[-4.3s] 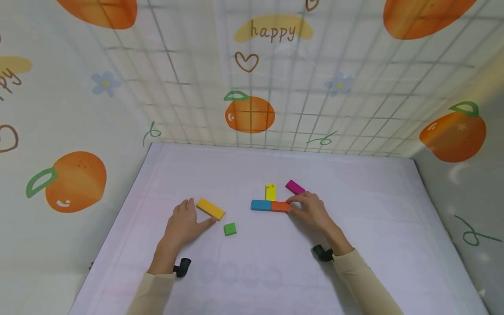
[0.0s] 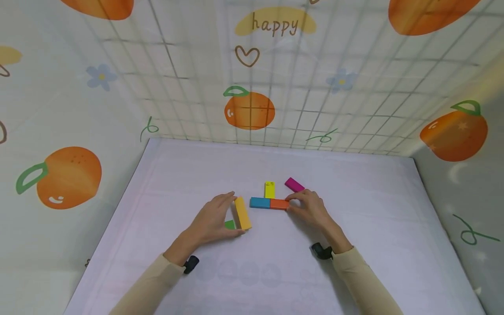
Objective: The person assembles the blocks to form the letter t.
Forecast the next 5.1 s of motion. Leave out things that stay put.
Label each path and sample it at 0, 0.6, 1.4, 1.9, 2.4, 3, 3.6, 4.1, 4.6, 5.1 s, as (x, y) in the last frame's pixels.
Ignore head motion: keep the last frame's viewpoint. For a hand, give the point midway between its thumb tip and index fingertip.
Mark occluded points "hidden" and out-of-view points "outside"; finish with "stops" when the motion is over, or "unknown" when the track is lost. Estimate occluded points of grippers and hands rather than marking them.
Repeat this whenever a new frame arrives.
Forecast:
long golden-yellow block: (243, 214) (256, 219) (265, 224) stops
left hand: (239, 214) (253, 220) (262, 224) (266, 223) (266, 223) (266, 223) (266, 222) (267, 225) stops

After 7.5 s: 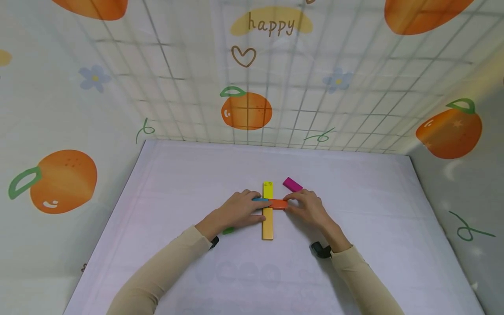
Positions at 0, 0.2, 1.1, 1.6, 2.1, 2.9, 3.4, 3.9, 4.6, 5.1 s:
small green square block: (228, 231) (228, 231) (228, 231) (228, 231) (227, 227) (228, 228) (227, 227) (230, 227) (239, 232) (248, 237)
left hand: (267, 211) (267, 211) (236, 215) (225, 228) (224, 231) (223, 231) (223, 230) (225, 230) (235, 235) (245, 240)

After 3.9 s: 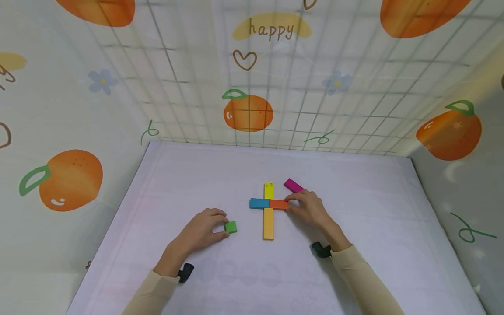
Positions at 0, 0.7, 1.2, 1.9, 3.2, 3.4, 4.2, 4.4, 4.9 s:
small green square block: (231, 227) (240, 232) (249, 236) (262, 242) (272, 246) stops
left hand: (227, 230) (236, 235) (245, 240) (259, 245) (268, 250) (268, 249) (269, 249) (268, 249) (266, 245)

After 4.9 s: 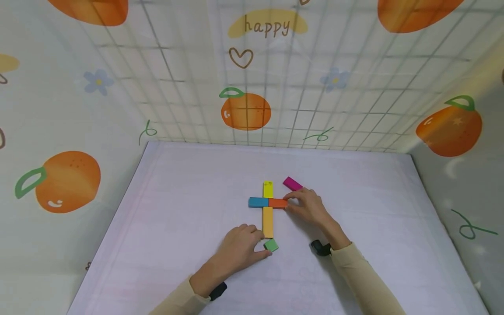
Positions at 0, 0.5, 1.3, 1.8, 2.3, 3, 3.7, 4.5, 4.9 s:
left hand: (265, 244) (263, 206) (267, 203) (267, 203) unknown
right hand: (284, 203) (283, 203) (283, 203) (284, 204) (293, 195) (299, 188) (297, 190) (299, 189) (301, 192)

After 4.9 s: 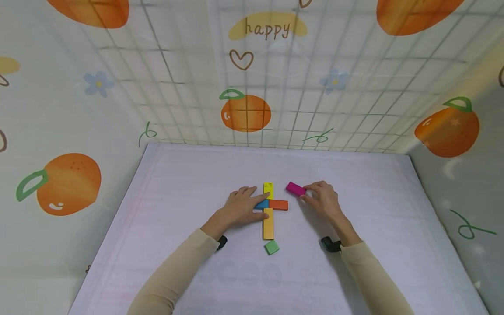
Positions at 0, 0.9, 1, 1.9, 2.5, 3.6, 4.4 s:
magenta rectangular block: (296, 189) (301, 210) (300, 214) (295, 241) (292, 252) stops
right hand: (301, 193) (306, 215) (306, 219) (302, 243) (299, 253) (295, 259) (296, 258)

